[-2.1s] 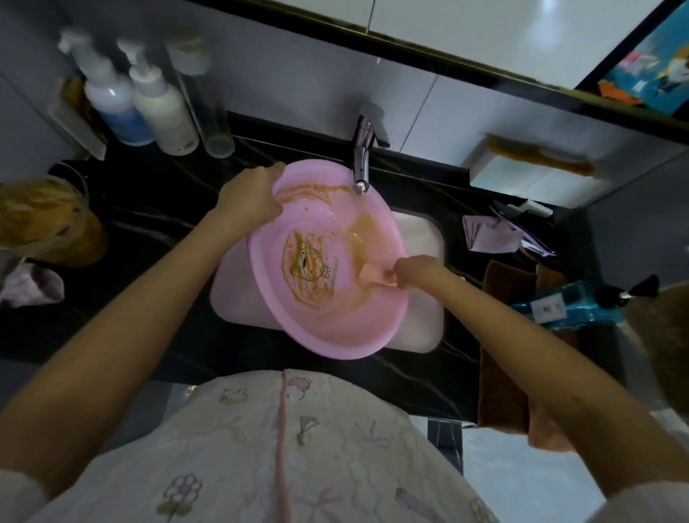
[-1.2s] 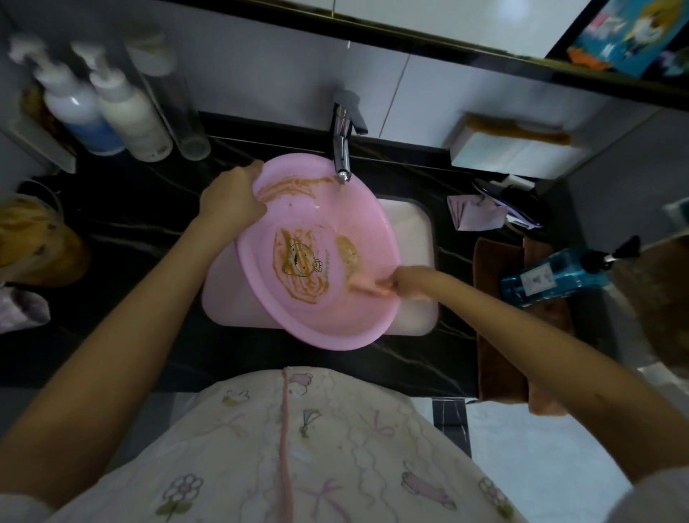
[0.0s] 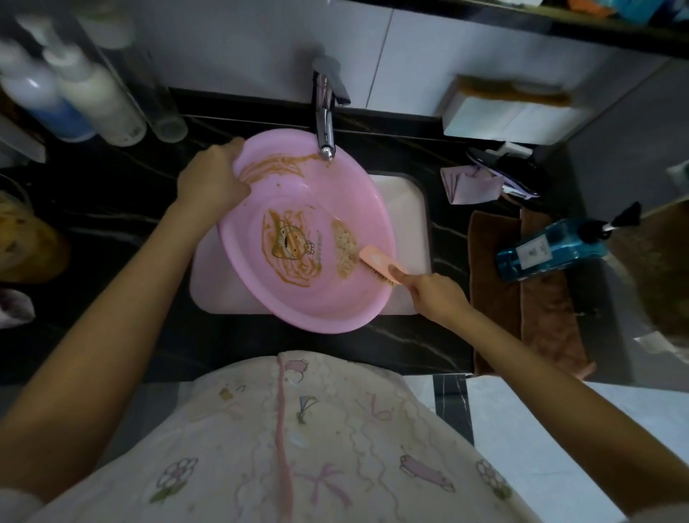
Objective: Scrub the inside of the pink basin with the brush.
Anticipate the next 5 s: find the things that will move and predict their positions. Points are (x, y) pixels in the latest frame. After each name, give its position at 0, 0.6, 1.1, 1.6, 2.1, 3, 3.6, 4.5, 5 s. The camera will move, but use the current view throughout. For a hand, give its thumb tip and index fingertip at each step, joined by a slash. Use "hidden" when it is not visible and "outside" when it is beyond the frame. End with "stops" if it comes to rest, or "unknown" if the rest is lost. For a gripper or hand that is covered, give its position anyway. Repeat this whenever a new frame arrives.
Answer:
peach scrub brush: (401, 276) (400, 267) (372, 254) (384, 262) (386, 252) (384, 207) (361, 163) (377, 205) (380, 279)
right hand: (409, 288)/(391, 259) (408, 278)/(395, 246) (369, 257)/(371, 247) (387, 268)/(381, 270) (397, 253)/(382, 256) (378, 215)/(376, 206) (362, 178)/(332, 159) (364, 213)/(366, 198) (384, 281)/(366, 275)

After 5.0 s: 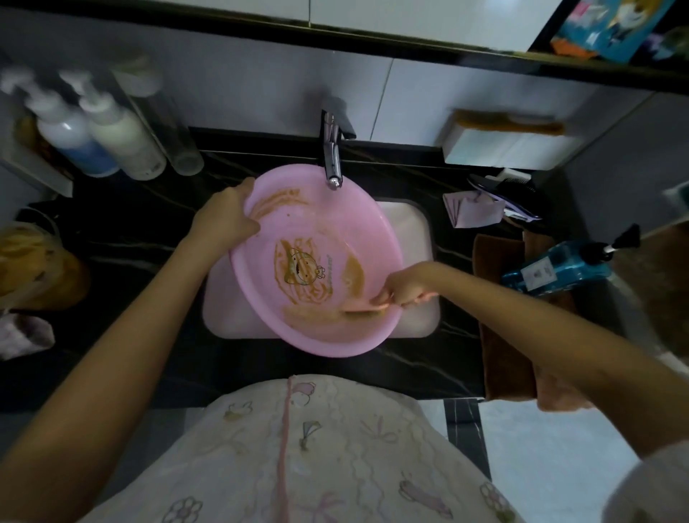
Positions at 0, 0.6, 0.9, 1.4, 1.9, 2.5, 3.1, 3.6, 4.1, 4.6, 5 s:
peach scrub brush: (388, 302) (344, 330) (296, 317) (364, 293) (337, 313) (319, 320) (348, 292) (347, 298) (326, 268) (297, 290) (284, 298)
left hand: (255, 226)/(264, 190) (253, 226)/(259, 188) (250, 229)/(256, 196) (242, 237)/(250, 199) (240, 239)/(246, 200) (236, 240)/(239, 202) (236, 242)/(236, 201) (232, 242)/(229, 199) (232, 242)/(226, 199) (231, 243)/(219, 196) (228, 248)/(212, 200)
right hand: (391, 304)/(374, 299) (345, 329)/(328, 323) (284, 309)/(277, 308) (362, 291)/(362, 288) (324, 307)/(335, 309) (307, 316)/(312, 324) (343, 289)/(346, 283) (339, 293)/(339, 289) (323, 264)/(319, 243) (302, 295)/(285, 268) (289, 302)/(270, 280)

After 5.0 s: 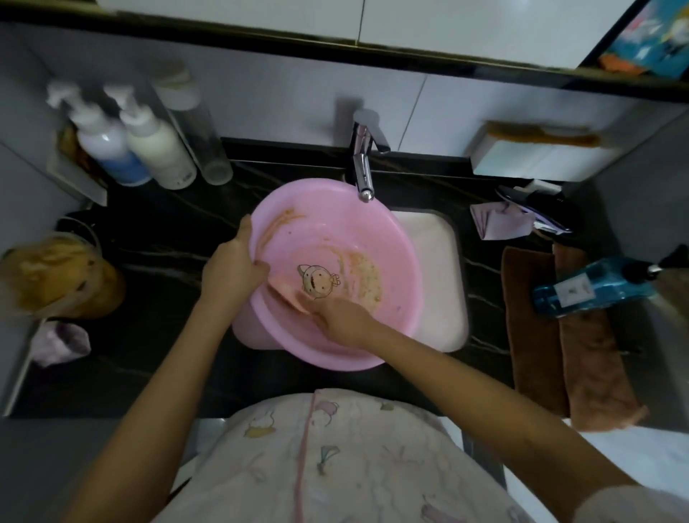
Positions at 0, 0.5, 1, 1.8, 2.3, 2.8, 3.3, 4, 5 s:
peach scrub brush: (313, 310) (358, 298) (373, 286) (351, 318) (347, 344) (367, 269) (391, 339) (393, 229) (349, 282)
left hand: (261, 260)/(247, 212) (259, 267)/(245, 225) (262, 266)/(247, 221) (261, 268)/(241, 218) (261, 266)/(242, 218) (265, 264)/(248, 218) (266, 260)/(249, 213) (270, 257)/(258, 207) (274, 254)/(256, 201)
right hand: (319, 314)/(299, 291) (360, 301)/(340, 281) (374, 290)/(368, 267) (339, 318)/(337, 296) (336, 341)/(342, 342) (366, 273)/(357, 249) (387, 342)/(363, 338) (382, 229)/(372, 220) (348, 275)/(351, 243)

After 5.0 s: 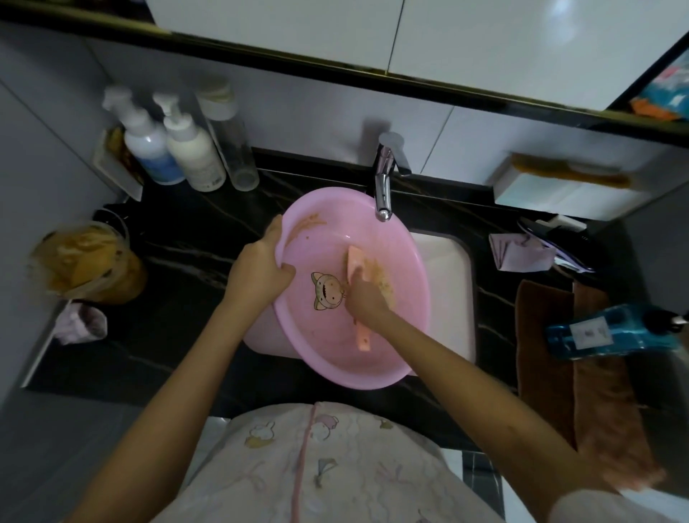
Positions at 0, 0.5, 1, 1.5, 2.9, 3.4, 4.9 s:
peach scrub brush: (358, 297) (350, 332) (325, 322) (304, 301) (384, 352) (381, 366) (371, 363)
left hand: (287, 262)/(276, 209) (286, 263)/(279, 211) (282, 267)/(270, 214) (288, 260)/(269, 212) (288, 266)/(280, 216) (278, 273)/(269, 221) (286, 269)/(275, 217)
right hand: (358, 290)/(364, 259) (348, 325)/(348, 328) (322, 314)/(330, 290) (299, 290)/(310, 273) (375, 353)/(380, 346) (358, 355)/(359, 355) (364, 359)/(351, 366)

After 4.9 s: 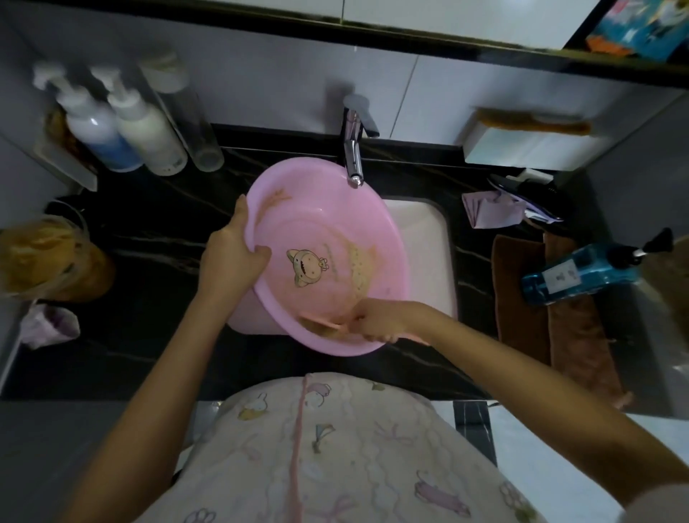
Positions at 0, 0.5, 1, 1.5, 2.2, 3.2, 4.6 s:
pink plastic basin: (326, 257) (322, 257) (312, 260) (329, 263) (325, 252) (293, 237) (293, 235)
peach scrub brush: (357, 329) (405, 242) (355, 328) (406, 288) (420, 259) (335, 319) (322, 319)
left hand: (261, 245)/(242, 191) (255, 249)/(237, 196) (242, 260)/(225, 225) (268, 279)/(247, 272) (261, 210)/(260, 207) (233, 251)/(234, 239) (230, 254)/(231, 238)
right hand: (349, 326)/(338, 335) (401, 248)/(386, 222) (352, 324)/(338, 324) (403, 299)/(425, 268) (416, 254)/(422, 244) (339, 321)/(316, 314) (304, 315)/(290, 311)

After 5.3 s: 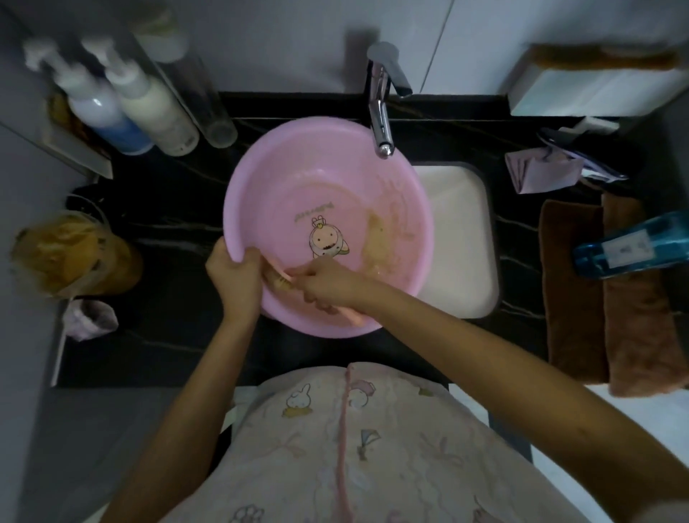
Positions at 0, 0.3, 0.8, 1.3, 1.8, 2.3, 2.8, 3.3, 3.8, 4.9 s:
pink plastic basin: (328, 226) (338, 226) (351, 225) (359, 225) (360, 226) (364, 226) (362, 233) (355, 226) stops
peach scrub brush: (310, 292) (378, 317) (374, 319) (333, 298) (321, 295) (326, 291) (454, 222) (435, 237) (431, 243) (408, 334)
left hand: (252, 256)/(254, 243) (259, 257)/(262, 247) (268, 251)/(272, 242) (276, 245)/(280, 235) (281, 243)/(284, 234) (285, 239)/(287, 230) (289, 239)/(293, 223) (281, 210)/(287, 195) (281, 208)/(288, 190) (273, 215)/(283, 200)
right hand: (294, 280)/(286, 277) (360, 311)/(356, 314) (352, 308)/(340, 310) (320, 285)/(314, 292) (306, 282)/(307, 293) (311, 280)/(305, 277) (447, 228)/(433, 217) (424, 239)/(434, 228) (413, 248)/(416, 240) (392, 322)/(372, 318)

